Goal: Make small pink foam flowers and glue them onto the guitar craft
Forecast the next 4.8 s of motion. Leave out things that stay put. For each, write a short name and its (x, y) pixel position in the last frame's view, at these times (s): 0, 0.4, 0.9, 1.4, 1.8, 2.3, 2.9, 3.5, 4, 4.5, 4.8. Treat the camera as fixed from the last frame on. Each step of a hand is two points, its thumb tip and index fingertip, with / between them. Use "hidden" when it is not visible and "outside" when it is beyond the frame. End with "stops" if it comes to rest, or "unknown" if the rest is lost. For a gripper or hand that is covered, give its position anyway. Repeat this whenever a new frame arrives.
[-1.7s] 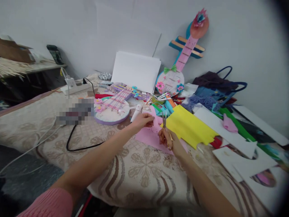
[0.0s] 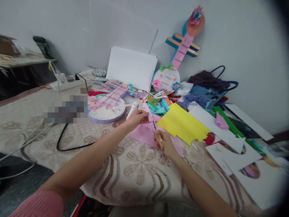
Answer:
left hand: (150, 114)/(147, 115) (149, 114)/(147, 115) (149, 114)/(147, 115) (149, 114)/(147, 115) (150, 115)/(147, 116) (150, 115)/(147, 116) (151, 116)/(148, 117) (152, 119)/(150, 120) stops

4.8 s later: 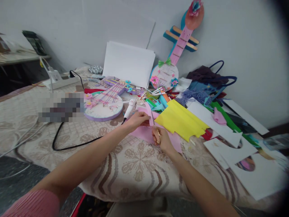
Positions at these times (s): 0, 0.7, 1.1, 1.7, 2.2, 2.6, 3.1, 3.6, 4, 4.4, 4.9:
gold-handled scissors: (155, 128) (156, 128) (161, 124) (159, 122) (157, 127) (157, 127) (159, 126) (158, 127) (156, 128) stops
left hand: (152, 118)/(148, 119) (151, 118)/(148, 119) (151, 117)/(148, 118) (149, 112)/(146, 114) (147, 110)/(144, 112) (145, 108)/(143, 110) (145, 108)/(143, 110) (146, 109)/(143, 111) (149, 112)/(146, 114) stops
right hand: (153, 126)/(154, 136) (153, 125)/(154, 135) (162, 121)/(157, 130) (154, 128)/(154, 130) (155, 126)/(153, 134) (155, 126)/(154, 137) (157, 126)/(156, 137) (157, 126)/(157, 138) (155, 126)/(154, 136) stops

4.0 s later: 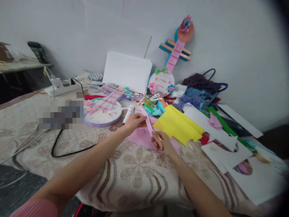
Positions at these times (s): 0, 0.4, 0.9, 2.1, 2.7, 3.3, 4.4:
pink foam strip: (148, 121) (148, 121) (148, 122) (148, 121) (148, 121) (148, 122) (157, 117)
gold-handled scissors: (154, 133) (154, 132) (154, 132) (153, 133) (153, 134) (168, 129) (168, 129)
left hand: (147, 117)/(144, 119) (148, 118)/(145, 120) (148, 118)/(144, 120) (148, 118)/(144, 120) (148, 118)/(144, 120) (150, 119)/(147, 121) (147, 123)/(151, 122)
right hand: (153, 131)/(152, 141) (152, 131)/(152, 141) (151, 130)/(152, 141) (151, 131)/(152, 141) (150, 132)/(152, 141) (166, 125)/(167, 126) (154, 118)/(155, 120)

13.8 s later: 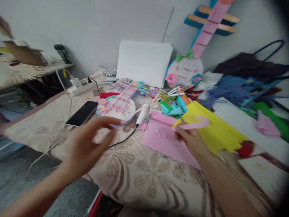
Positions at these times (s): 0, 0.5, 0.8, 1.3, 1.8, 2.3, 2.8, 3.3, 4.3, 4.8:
pink foam strip: (194, 125) (185, 126) (191, 127) (193, 127) (190, 128) (189, 128) (187, 130) (186, 126) (189, 136) (193, 136)
white hot glue gun: (143, 113) (155, 123) (153, 120) (145, 112) stops
left hand: (121, 129)/(123, 120) (146, 131)/(147, 126) (149, 126)/(146, 121) (145, 118)/(142, 120) unknown
right hand: (178, 128)/(178, 130) (173, 132)/(172, 135) (177, 131)/(177, 135) (179, 131)/(179, 134) (177, 132)/(176, 135) (176, 133)/(175, 135) (176, 134)/(173, 135) (176, 131)/(174, 133) (172, 135)/(172, 136) (173, 134)/(173, 136)

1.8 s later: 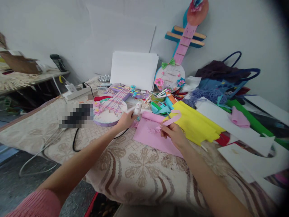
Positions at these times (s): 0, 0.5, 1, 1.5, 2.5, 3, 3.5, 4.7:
pink foam strip: (172, 121) (171, 121) (169, 122) (169, 119) (170, 127) (173, 127) (172, 128) (172, 131)

